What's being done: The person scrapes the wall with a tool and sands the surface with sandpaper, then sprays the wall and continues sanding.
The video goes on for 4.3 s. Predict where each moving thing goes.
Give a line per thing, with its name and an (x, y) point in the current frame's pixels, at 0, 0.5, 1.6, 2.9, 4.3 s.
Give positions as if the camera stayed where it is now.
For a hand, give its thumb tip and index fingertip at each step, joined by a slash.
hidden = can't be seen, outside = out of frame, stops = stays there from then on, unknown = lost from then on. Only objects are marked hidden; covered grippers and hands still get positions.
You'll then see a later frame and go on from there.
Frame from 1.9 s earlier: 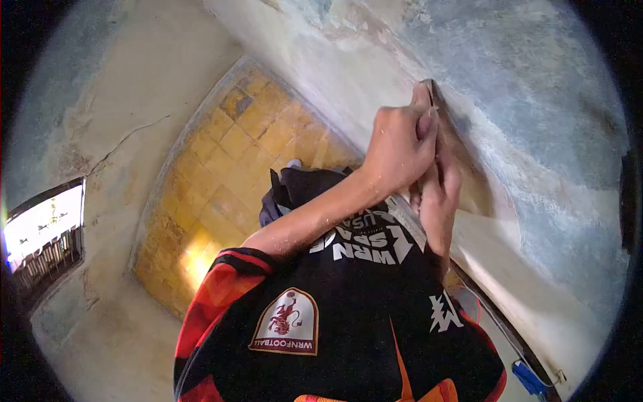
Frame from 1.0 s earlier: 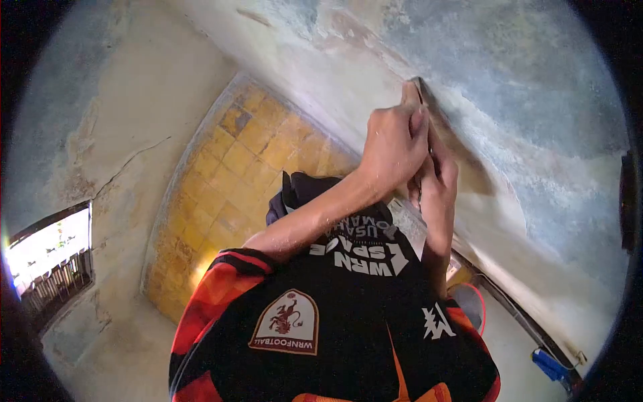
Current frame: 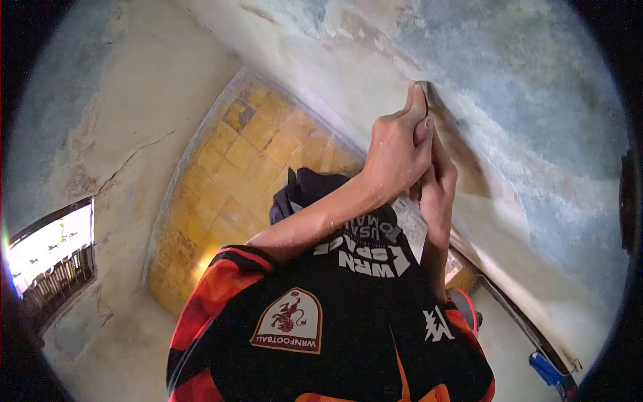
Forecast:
metal scraper with dark handle: (422, 91) (411, 78) (407, 75) (403, 64) (385, 43)
rolled piece of sandpaper: (428, 122) (415, 102) (412, 98) (412, 87) hidden
left hand: (421, 127)/(414, 87) (412, 104)/(404, 114) (411, 104)/(402, 114) (411, 88)/(399, 88) (388, 67)/(383, 75)
right hand: (422, 147)/(426, 121) (415, 136)/(416, 107) (410, 156)/(413, 130) (402, 132)/(405, 103) (380, 103)/(386, 81)

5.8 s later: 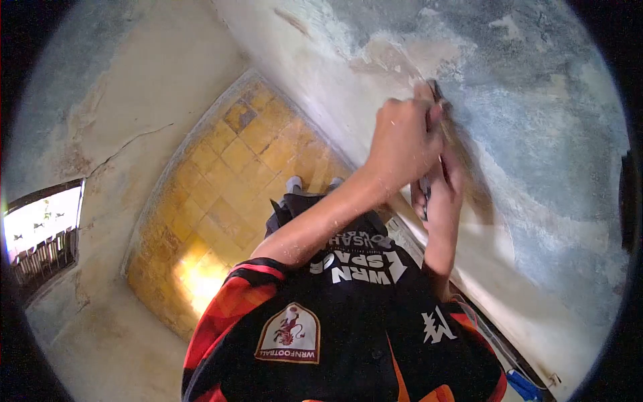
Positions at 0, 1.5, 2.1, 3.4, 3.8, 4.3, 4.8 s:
metal scraper with dark handle: (432, 89) (433, 82) (435, 80) (438, 92) (428, 76) (432, 82) (435, 88)
left hand: (437, 111)/(420, 122) (434, 111)/(427, 117) (436, 98)/(423, 108) (441, 122)/(434, 111) (435, 105)/(422, 115) (436, 111)/(426, 114) (438, 112)/(423, 119)
right hand: (428, 150)/(425, 127) (433, 145)/(422, 136) (426, 137)/(428, 112) (427, 152)/(431, 129) (420, 141)/(422, 115) (424, 144)/(426, 122) (419, 150)/(422, 126)

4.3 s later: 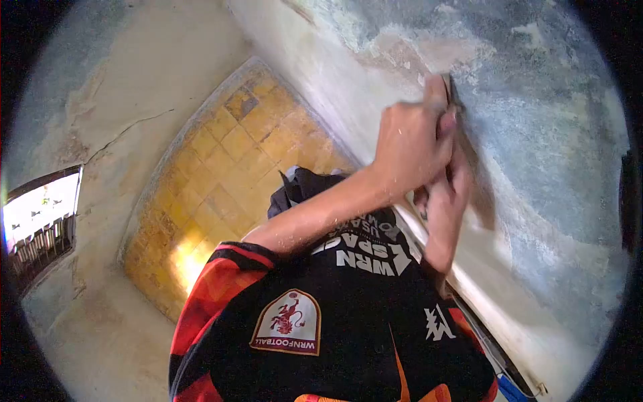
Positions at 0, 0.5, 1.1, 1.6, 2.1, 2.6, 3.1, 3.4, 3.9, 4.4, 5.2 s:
metal scraper with dark handle: (446, 85) (449, 92) (445, 97) (430, 85) (385, 139) (454, 124) (450, 110) (445, 103) (448, 104) (446, 102) (434, 89)
rolled piece of sandpaper: (452, 112) (453, 113) (444, 116) (432, 101) (348, 100) (392, 117) (446, 153) (439, 144) (437, 149) (436, 142) (425, 116)
left hand: (449, 117)/(437, 118) (450, 118)/(434, 124) (441, 118)/(428, 127) (432, 111)/(416, 121) (371, 101)/(363, 102) (417, 116)/(414, 88) (457, 149)/(448, 96) (451, 145)/(440, 91) (441, 148)/(443, 96) (442, 135)/(442, 91) (438, 124)/(430, 80)
right hand: (432, 150)/(437, 126) (427, 157)/(432, 130) (419, 153)/(427, 128) (413, 146)/(420, 126) (389, 170)/(395, 129) (444, 177)/(457, 132) (445, 172)/(445, 139) (439, 164)/(442, 137) (429, 165)/(433, 137) (429, 161)/(440, 133) (427, 172)/(433, 144)

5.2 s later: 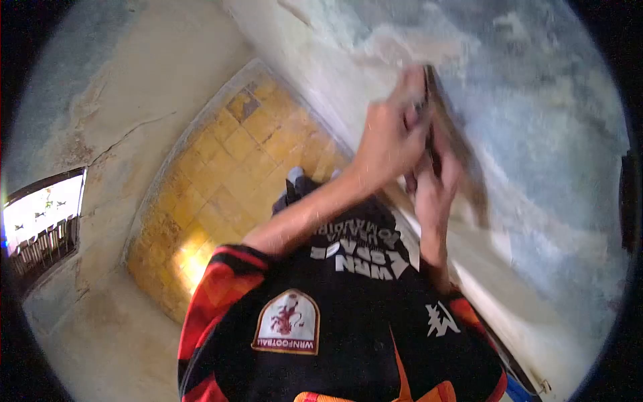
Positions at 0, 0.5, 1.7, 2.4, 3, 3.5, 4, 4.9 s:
metal scraper with dark handle: (427, 82) (437, 94) (428, 77) (411, 187) (411, 192) (413, 180) (418, 143) (423, 77)
rolled piece of sandpaper: (418, 109) (428, 135) (423, 114) hidden hidden hidden hidden (410, 101)
left hand: (431, 115)/(422, 73) (440, 132)/(431, 90) (431, 111)/(425, 75) (432, 111)/(426, 87) (431, 104)/(423, 88) (431, 101)/(425, 87) (424, 98)/(417, 80) (415, 101)/(416, 93)
right hand: (423, 163)/(429, 136) (429, 158)/(435, 130) (423, 149)/(430, 121) (420, 145)/(431, 116) (419, 143)/(427, 113) (417, 142)/(425, 115) (415, 141)/(423, 112) (407, 144)/(417, 112)

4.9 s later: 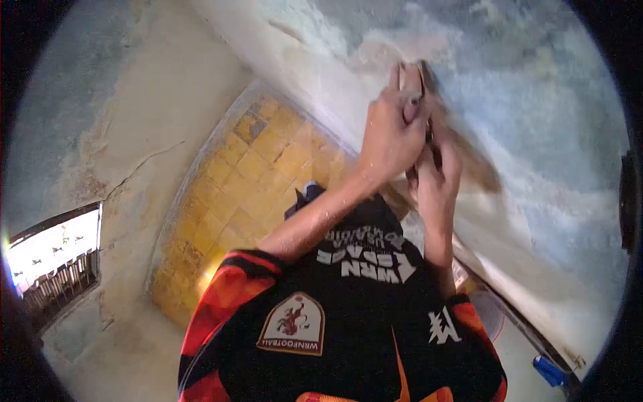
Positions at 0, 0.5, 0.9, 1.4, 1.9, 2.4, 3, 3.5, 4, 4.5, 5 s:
metal scraper with dark handle: (421, 77) (417, 72) (386, 42) (410, 63) (414, 66) (411, 63) (402, 53) (411, 63) (433, 150) (436, 94) (428, 83)
rolled piece of sandpaper: (413, 103) (411, 98) (385, 63) (411, 92) (415, 98) (406, 96) (406, 84) (414, 97) (393, 151) (430, 130) (432, 125)
left hand: (418, 102)/(417, 94) (421, 92)/(412, 98) (393, 74)/(391, 78) (415, 95)/(407, 70) (416, 98)/(412, 72) (411, 89)/(408, 74) (410, 84)/(410, 77) (416, 91)/(414, 82) (403, 152)/(404, 136) (440, 126)/(429, 84) (439, 119)/(426, 81)
right hand: (416, 144)/(421, 111) (411, 132)/(415, 105) (399, 113)/(402, 82) (415, 129)/(420, 97) (415, 135)/(420, 109) (414, 125)/(419, 98) (411, 121)/(416, 96) (413, 125)/(420, 95) (428, 181)/(436, 150) (432, 152)/(431, 125) (425, 147)/(429, 122)

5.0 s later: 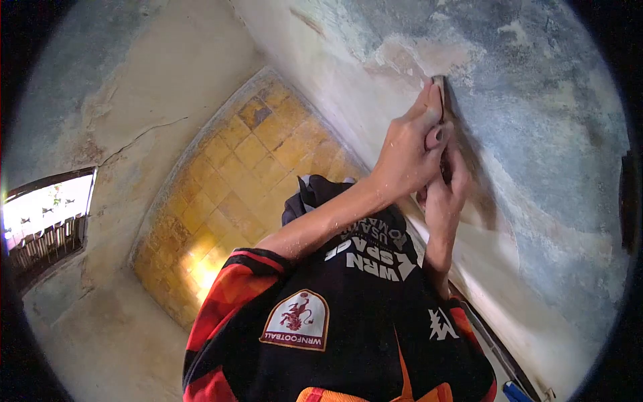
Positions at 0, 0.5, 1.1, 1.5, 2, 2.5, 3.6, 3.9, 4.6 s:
metal scraper with dark handle: (440, 92) (433, 85) (444, 102) (444, 99) (430, 85) (441, 96) (426, 73) (425, 73) (414, 59)
rolled piece of sandpaper: (438, 136) (434, 130) (437, 140) (440, 135) (430, 118) (435, 133) (421, 109) (419, 107) (411, 102)
left hand: (447, 131)/(439, 89) (437, 122)/(432, 84) (441, 140)/(440, 104) (445, 135)/(441, 99) (431, 134)/(431, 101) (439, 136)/(436, 105) (424, 114)/(424, 75) (430, 108)/(423, 97) (420, 95)/(412, 67)
right hand: (427, 157)/(435, 132) (423, 148)/(431, 128) (426, 158)/(432, 137) (428, 164)/(436, 139) (422, 151)/(430, 127) (421, 163)/(433, 139) (416, 141)/(426, 115) (411, 143)/(420, 118) (406, 122)/(422, 96)

